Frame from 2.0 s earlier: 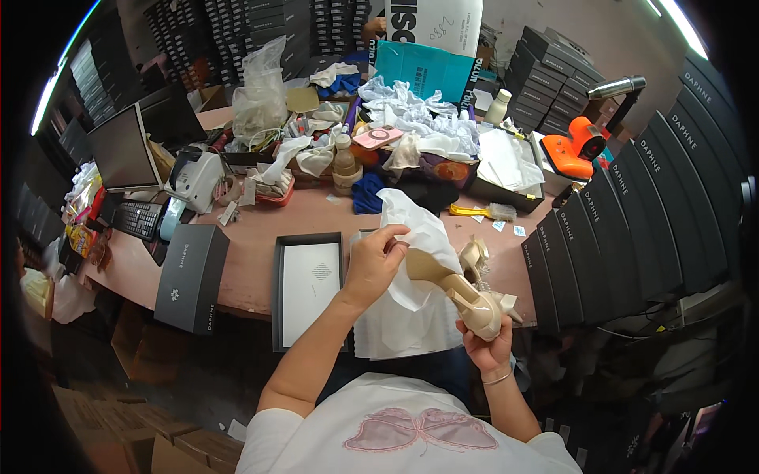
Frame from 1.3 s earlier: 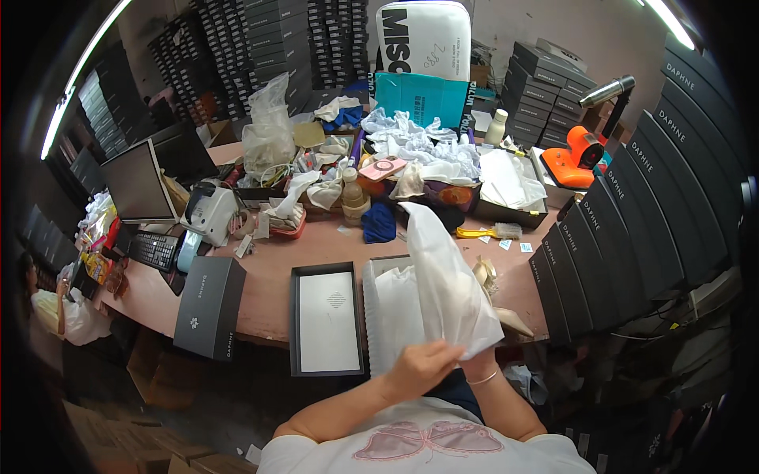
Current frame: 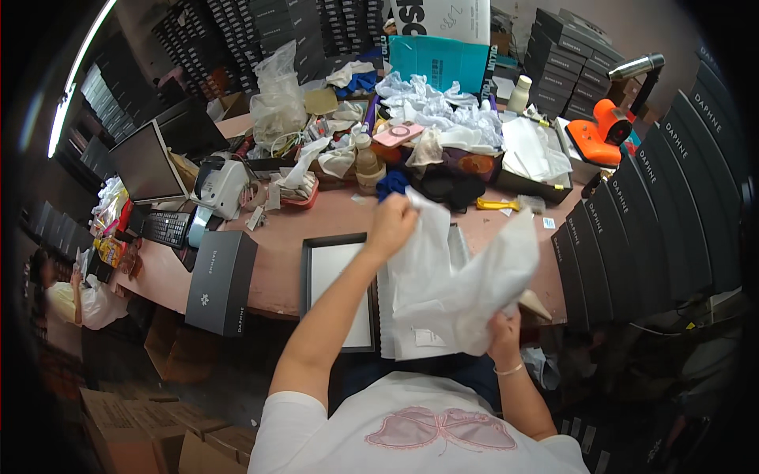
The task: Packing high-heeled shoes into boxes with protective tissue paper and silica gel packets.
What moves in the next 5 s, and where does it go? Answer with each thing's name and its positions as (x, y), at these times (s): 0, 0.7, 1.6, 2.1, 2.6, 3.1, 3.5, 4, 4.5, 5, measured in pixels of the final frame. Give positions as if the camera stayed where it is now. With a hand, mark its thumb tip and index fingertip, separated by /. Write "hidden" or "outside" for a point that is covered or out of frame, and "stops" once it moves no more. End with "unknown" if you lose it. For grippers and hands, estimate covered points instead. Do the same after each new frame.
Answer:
beige high-heeled shoe: (498, 278) (420, 282) (420, 282) (420, 282) (420, 282) (420, 282) (420, 282) (420, 282) hidden hidden
beige high-heeled shoe: (531, 303) (525, 254) (502, 341) (471, 356) (467, 300) (465, 289) (491, 290) (524, 291) (489, 288) (449, 283)
white translucent shoe bag: (496, 278) (422, 330) (422, 330) (422, 330) (422, 330) (422, 330) (422, 330) (422, 330) hidden hidden
white translucent shoe bag: (422, 255) (430, 246) (430, 246) (428, 249) (429, 247) (458, 269) (529, 274) (529, 274) (540, 277) (494, 268)
white tissue sheet: hidden hidden hidden hidden hidden hidden hidden (374, 288) (412, 289) (405, 267)
ribbed white foam sheet: (389, 314) (389, 314) (389, 314) (389, 314) (389, 314) (389, 314) (467, 271) (466, 280) (460, 274) (460, 274)
left hand: (413, 213)/(408, 211) (434, 310)/(433, 289) (467, 348)/(477, 326) (400, 265)/(409, 244) (412, 259)/(415, 250) (483, 363)/(507, 344) (370, 352)/(386, 362) (422, 344)/(417, 339) (434, 318)/(425, 297) (446, 293)/(455, 280)
right hand: (494, 307)/(487, 291) (516, 290)/(526, 283) (545, 367)/(504, 352) (539, 377)/(487, 357) (527, 313)/(489, 300) (467, 293)/(465, 282) (463, 309)/(466, 291) (411, 327)/(413, 312) (536, 269)/(537, 263) (444, 358)/(427, 349)

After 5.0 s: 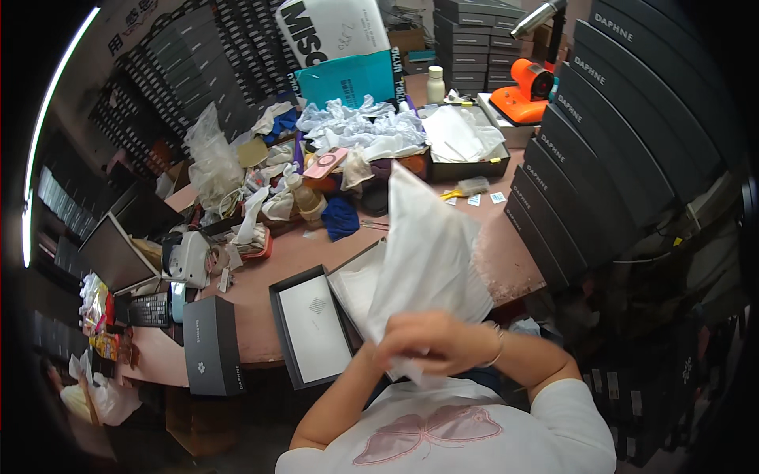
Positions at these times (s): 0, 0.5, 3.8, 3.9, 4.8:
beige high-heeled shoe: (405, 289) (360, 297) hidden hidden hidden
white translucent shoe bag: (421, 267) (373, 305) hidden hidden hidden
dark grey shoebox base: (224, 351) (224, 351) (221, 353) (222, 357) (394, 305)
dark grey shoebox lid: (211, 345) (211, 345) (208, 348) (210, 352) (391, 297)
left hand: (404, 300)/(410, 285) (345, 304)/(315, 281) (210, 384)/(221, 380) (215, 391)/(226, 386) (362, 322)/(373, 319)
right hand: (407, 361)/(386, 358) (413, 356)/(409, 306) unknown

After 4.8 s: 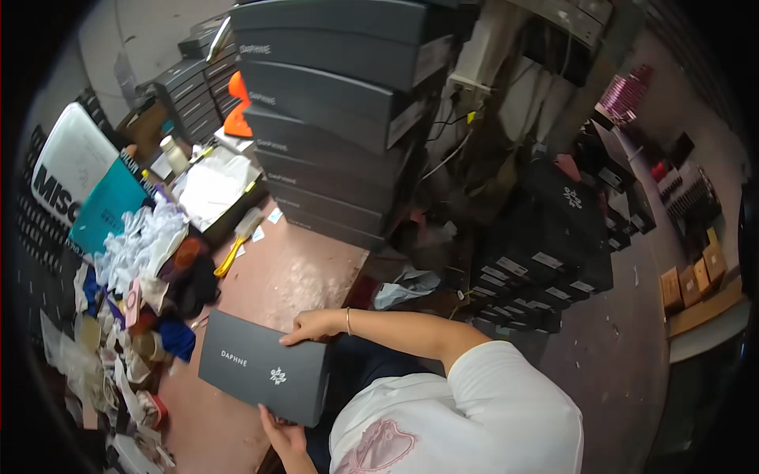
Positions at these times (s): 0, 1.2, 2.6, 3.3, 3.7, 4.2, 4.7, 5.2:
beige high-heeled shoe: hidden hidden hidden hidden (225, 340) (241, 337) (266, 392) (280, 430)
white translucent shoe bag: hidden (248, 364) (259, 346) (230, 340) (255, 386) (213, 430) (196, 408) (196, 408)
ribbed white foam sheet: hidden hidden (233, 416) (201, 410) stops
dark grey shoebox lid: (263, 366) (230, 440) stops
left hand: (259, 407)/(267, 395) (353, 389)/(345, 372) (311, 387)/(299, 375) (268, 379)/(240, 373) (244, 398)/(243, 382) (208, 471)/(204, 458) (203, 427)/(178, 422) (249, 431)/(256, 401)
right hand: (285, 342)/(307, 342) (280, 432)/(269, 427) (280, 358)/(275, 356) (268, 336)/(248, 321) (295, 400)/(276, 395) (266, 336)/(254, 310) (279, 359)/(268, 338) (269, 422)/(249, 420)

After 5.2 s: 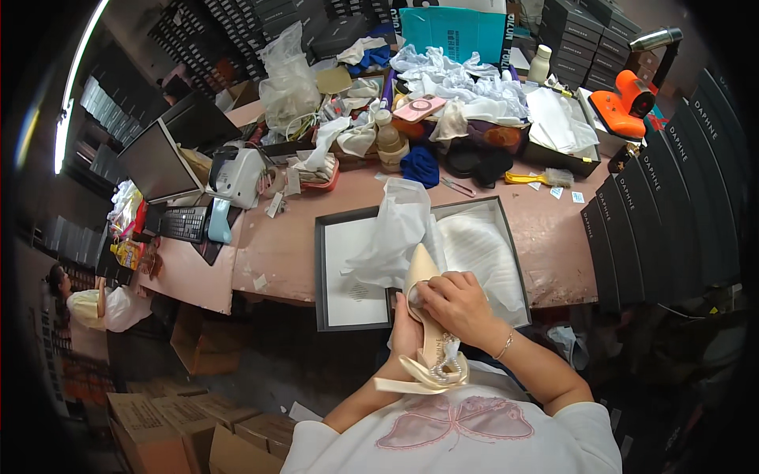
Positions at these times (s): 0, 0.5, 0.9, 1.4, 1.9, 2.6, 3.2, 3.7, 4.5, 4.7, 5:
beige high-heeled shoe: (427, 322) (430, 327) (418, 316) (434, 332) (430, 309) (421, 333) (423, 340) (421, 332) (425, 330) (421, 326) (438, 329)
white foam toe insert: (415, 293) (427, 320) (475, 267) (470, 278) (470, 278) (470, 278) (470, 278) (470, 278) (466, 274) (465, 273) (430, 302)
white toe shaper: hidden hidden (407, 297) (427, 299) (462, 265) (462, 265) (462, 265) (486, 261) (419, 306) (413, 302) hidden
left hand: (398, 291)/(433, 283) (395, 311)/(413, 299) (390, 296)/(420, 292) (398, 304)/(423, 295) (396, 296)/(423, 286) (392, 285)/(391, 266) (398, 286)/(396, 266) (389, 313)/(418, 303) (417, 312)/(428, 304) (409, 306)/(429, 304) (409, 308)/(423, 296)
right hand: (429, 309)/(422, 291) (419, 340)/(420, 306) (473, 286)/(476, 268) (433, 318)/(439, 312) (419, 320)/(428, 297) (387, 342)/(401, 317) (412, 359)/(407, 340) (478, 280)/(478, 256) (464, 286)/(456, 272) (471, 284)/(467, 258) (436, 318)/(430, 292)

